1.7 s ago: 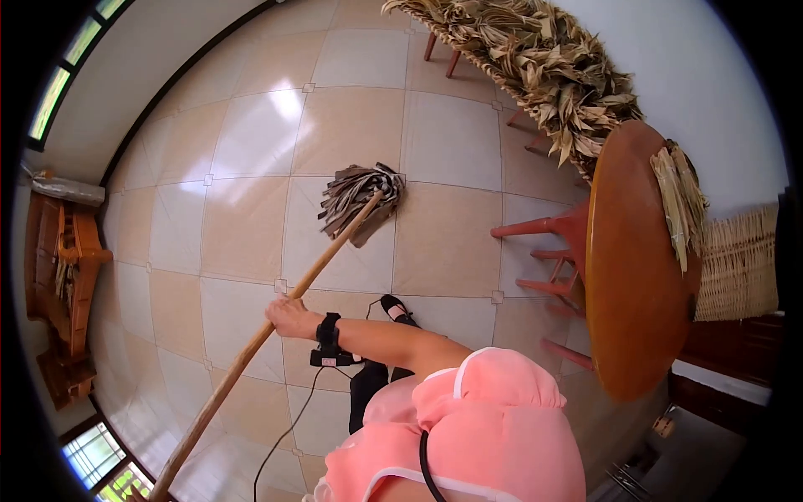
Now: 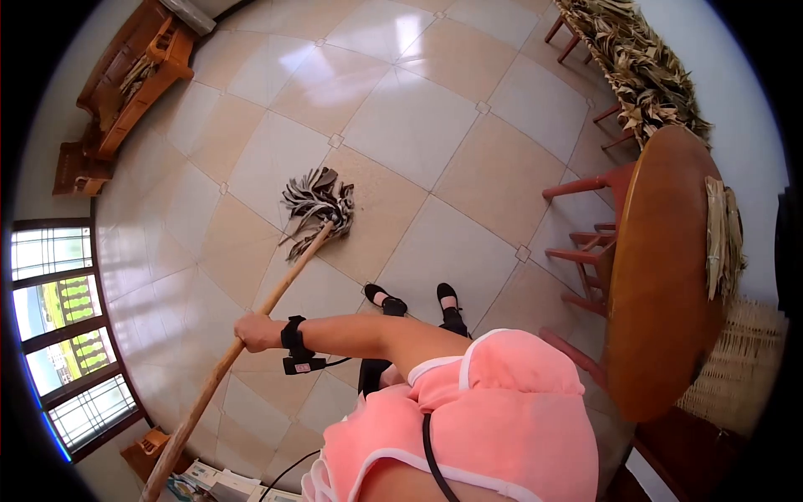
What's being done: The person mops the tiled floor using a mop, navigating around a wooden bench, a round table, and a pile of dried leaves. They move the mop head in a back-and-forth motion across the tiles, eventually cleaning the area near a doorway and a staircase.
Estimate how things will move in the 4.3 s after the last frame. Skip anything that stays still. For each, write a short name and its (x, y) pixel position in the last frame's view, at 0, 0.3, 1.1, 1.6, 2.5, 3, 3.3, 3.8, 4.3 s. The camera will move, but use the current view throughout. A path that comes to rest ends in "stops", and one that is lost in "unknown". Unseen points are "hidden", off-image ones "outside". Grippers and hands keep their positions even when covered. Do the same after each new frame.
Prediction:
wooden-handled rag mop: hidden (415, 277) (428, 402) (488, 462) outside outside outside outside outside

